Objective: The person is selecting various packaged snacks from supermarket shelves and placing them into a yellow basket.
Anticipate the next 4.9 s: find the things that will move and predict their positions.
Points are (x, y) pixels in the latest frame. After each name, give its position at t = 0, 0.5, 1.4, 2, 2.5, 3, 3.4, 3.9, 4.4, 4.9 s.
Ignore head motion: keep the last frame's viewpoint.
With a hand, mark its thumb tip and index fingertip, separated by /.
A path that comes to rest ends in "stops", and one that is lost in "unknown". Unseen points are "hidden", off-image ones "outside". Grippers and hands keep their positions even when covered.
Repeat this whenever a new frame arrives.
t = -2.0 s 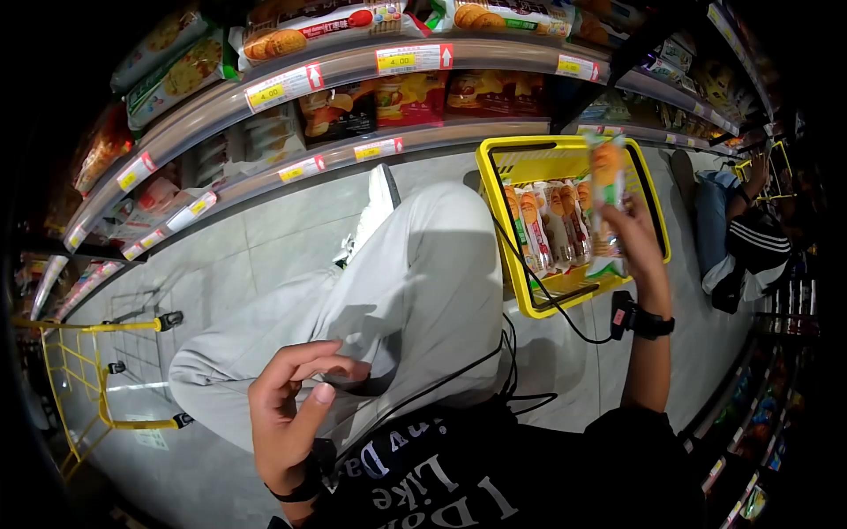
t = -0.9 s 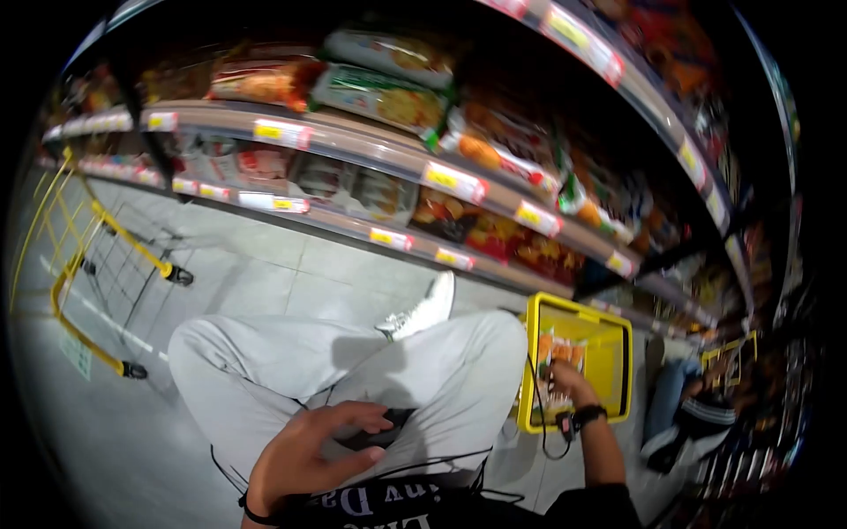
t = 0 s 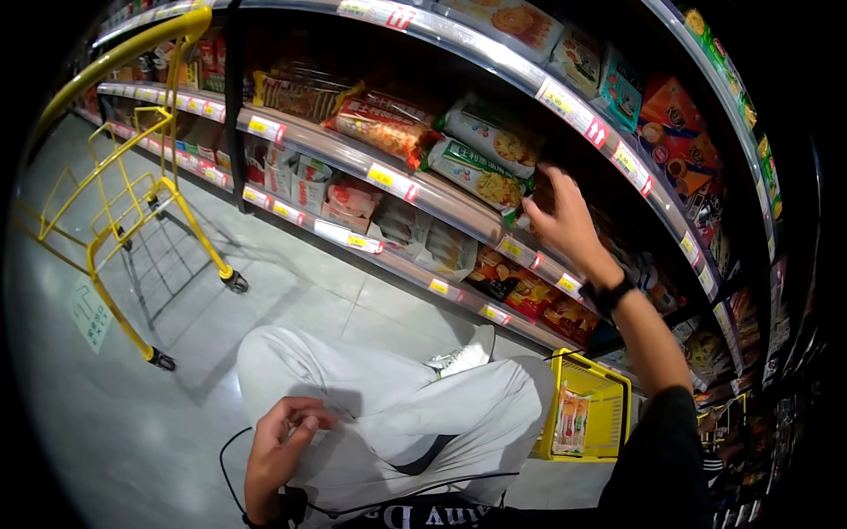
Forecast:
green and white scallion cracker pack: (490, 135) (492, 135) (414, 387) (405, 408) (425, 397) (586, 362) (658, 361) (608, 413) (574, 418) (569, 417)
left hand: (315, 418)/(319, 402) (296, 427)/(298, 417) (411, 415)/(393, 380) (380, 450)/(362, 386) (409, 434)/(375, 374) (492, 456)/(470, 397) (436, 448)/(431, 407) (408, 445)/(402, 411) (419, 435)/(413, 405) (422, 418)/(418, 388)
right hand: (530, 198)/(543, 167) (510, 161)/(528, 131) (474, 425)/(498, 363) (496, 412)/(497, 384) (506, 396)/(522, 355) (579, 399)/(601, 356) (662, 354)/(664, 355) (604, 407)/(613, 409) (569, 415)/(573, 416) (566, 410)/(570, 411)

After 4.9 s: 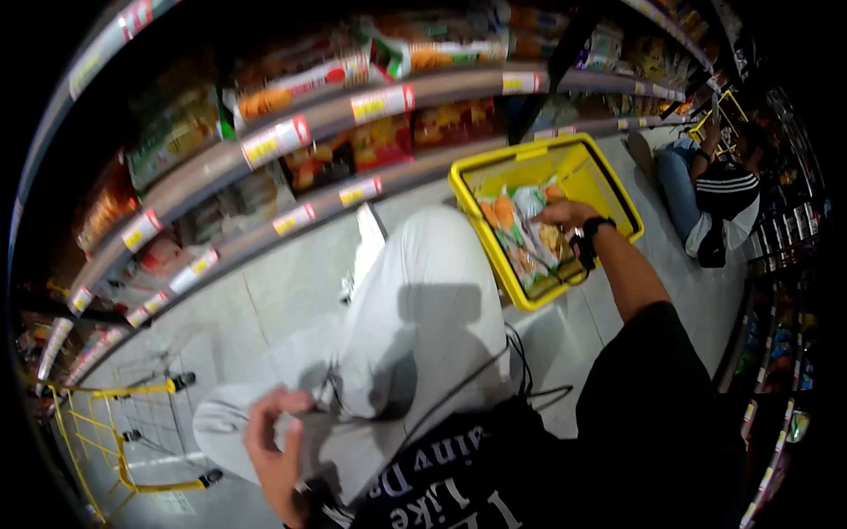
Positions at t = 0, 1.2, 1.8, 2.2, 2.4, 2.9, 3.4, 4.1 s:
green and white scallion cracker pack: hidden (125, 114) (147, 90) (116, 221) (235, 431) (392, 287) (583, 147) (562, 209)
left hand: (297, 418)/(279, 387) (242, 447)/(234, 427) (253, 452)/(237, 428) (266, 450)/(236, 420) (320, 451)/(246, 393) (379, 432)/(327, 352) (351, 424)/(326, 370) (348, 423)/(330, 376)
right hand: (529, 220)/(540, 212) (206, 119)/(207, 69) (174, 82)/(170, 54) (175, 216)/(142, 160) (300, 417)/(223, 362) (448, 280)/(426, 213) (568, 150)/(567, 148) (562, 219)/(566, 222)

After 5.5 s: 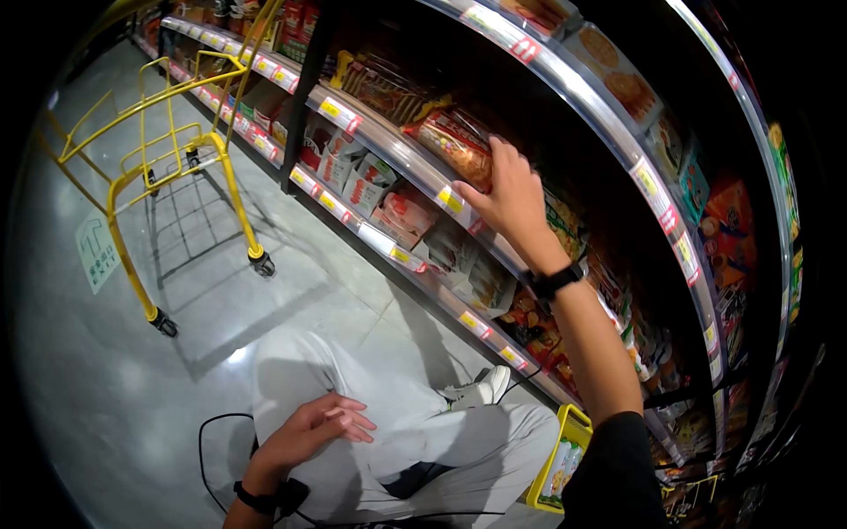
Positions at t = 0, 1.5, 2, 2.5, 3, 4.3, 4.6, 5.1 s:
red cracker pack: (458, 145) (522, 379) (640, 436) outside (601, 482) (576, 478) stops
left hand: (348, 413)/(363, 407) (487, 459)/(487, 400) (431, 479)/(441, 441) (467, 487)/(474, 458) (450, 463)/(447, 438) (413, 445)/(407, 426) (408, 436)/(401, 419) (379, 408)/(379, 403)
right hand: (464, 179)/(492, 138) (578, 377)/(592, 357) (642, 458)/(680, 434) outside (599, 490)/(600, 486) (572, 484)/(575, 482) (576, 488)/(579, 488) (667, 375)/(678, 359)

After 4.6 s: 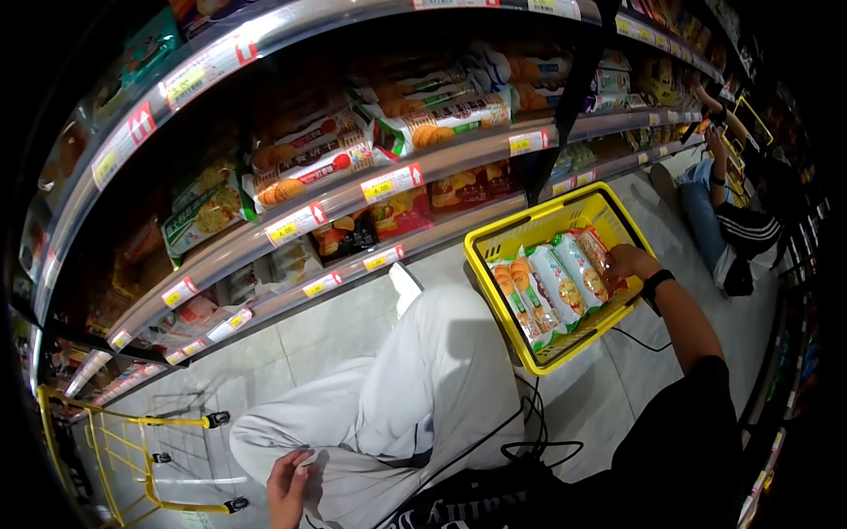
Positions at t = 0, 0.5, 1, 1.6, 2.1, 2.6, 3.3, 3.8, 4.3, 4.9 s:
blue and white milk biscuit pack: (527, 66) (510, 66) (525, 57) (412, 342) (354, 416) (318, 411) (326, 409) (319, 422) (328, 417) (468, 321)
left hand: (303, 463)/(301, 449) (277, 459)/(284, 450) (270, 458)/(276, 447) (365, 462)/(317, 409) (380, 467)/(363, 423) (333, 444)/(333, 413) (330, 441)/(330, 415) (333, 447)/(325, 419) (336, 441)/(336, 419) (333, 454)/(314, 415)
right hand: (607, 273)/(613, 266) (529, 80)/(518, 51) (530, 73)/(515, 30) (380, 409)/(395, 322) (364, 465)/(350, 393) (365, 467)/(345, 412) (360, 458)/(340, 404) (357, 469)/(331, 421) (361, 464)/(338, 413) (452, 358)/(470, 308)

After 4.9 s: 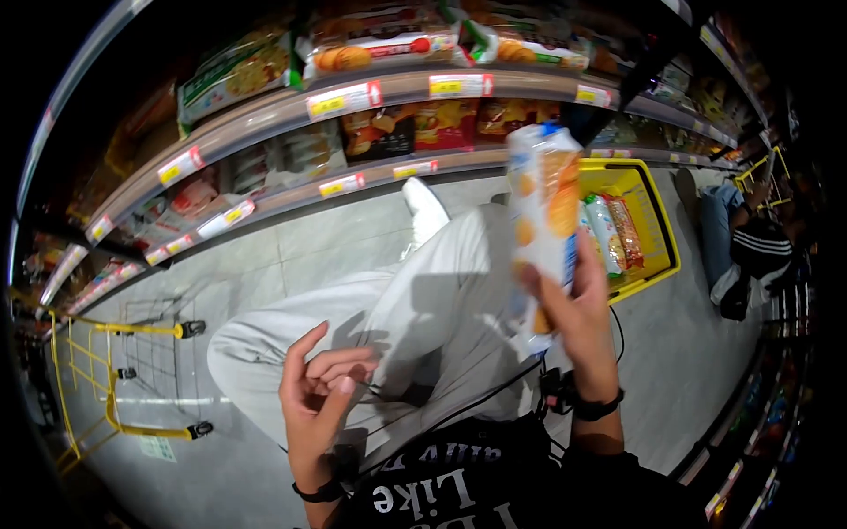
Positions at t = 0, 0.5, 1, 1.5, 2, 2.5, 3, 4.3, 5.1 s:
blue and white milk biscuit pack: (545, 231) (566, 237) (554, 235) (553, 234) (551, 228) (550, 228) (558, 243) stops
blue and white milk biscuit pack: hidden hidden hidden hidden (596, 14) (596, 14) (596, 14) outside (371, 392)
left hand: (350, 374)/(328, 321) (354, 366)/(341, 332) (346, 365)/(338, 333) (330, 368)/(324, 341) (342, 367)/(338, 340) (340, 365)/(337, 342) (260, 368)/(267, 353) (251, 354)/(256, 347) (423, 383)/(411, 346)
right hand: (529, 266)/(545, 220) (564, 250)/(581, 235) (560, 252)/(566, 227) (568, 267)/(565, 244) (563, 271)/(563, 249) (566, 273)/(562, 246) (603, 200)/(608, 179) (575, 7)/outside (392, 416)/(389, 321)

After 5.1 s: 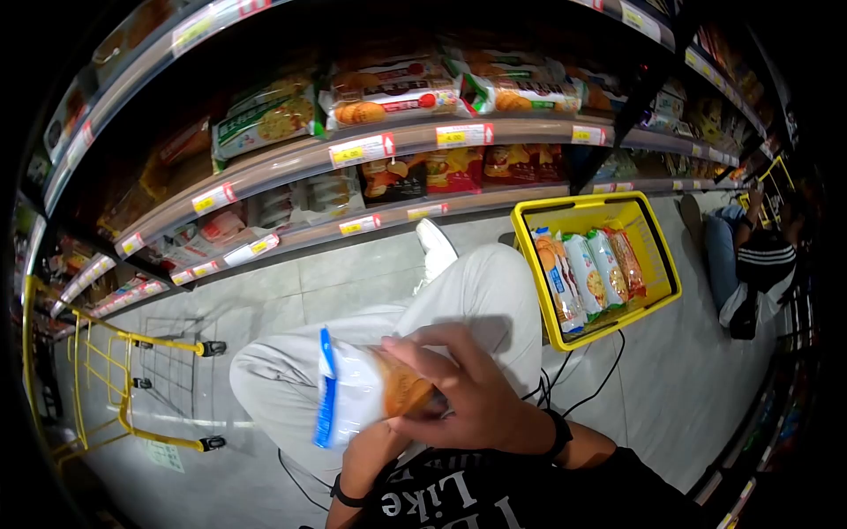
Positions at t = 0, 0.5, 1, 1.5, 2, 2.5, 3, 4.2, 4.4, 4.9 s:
blue and white milk biscuit pack: (377, 390) (549, 330) (579, 272) stops
yellow and brown snack pack: (131, 199) (131, 199) (131, 199) (131, 199) (131, 199) (133, 199) (136, 194) (112, 205) (100, 210) (109, 221)
left hand: (427, 401)/(418, 367) (488, 395)/(491, 380) (390, 377)/(394, 363) (358, 388)/(357, 371) (224, 315)/(211, 296) (146, 209)/(130, 183) (146, 201)/(139, 157) (119, 214)/(111, 195) (110, 217)/(96, 183) (110, 237)/(93, 201)
right hand: (395, 421)/(395, 336) (551, 348)/(543, 325) (570, 270)/(586, 270) (568, 277)/(571, 260) (577, 302)/(583, 285) (593, 314)/(584, 302) (589, 312)/(579, 309) (594, 317)/(592, 323) (595, 318)/(592, 323) (590, 316)/(585, 323)

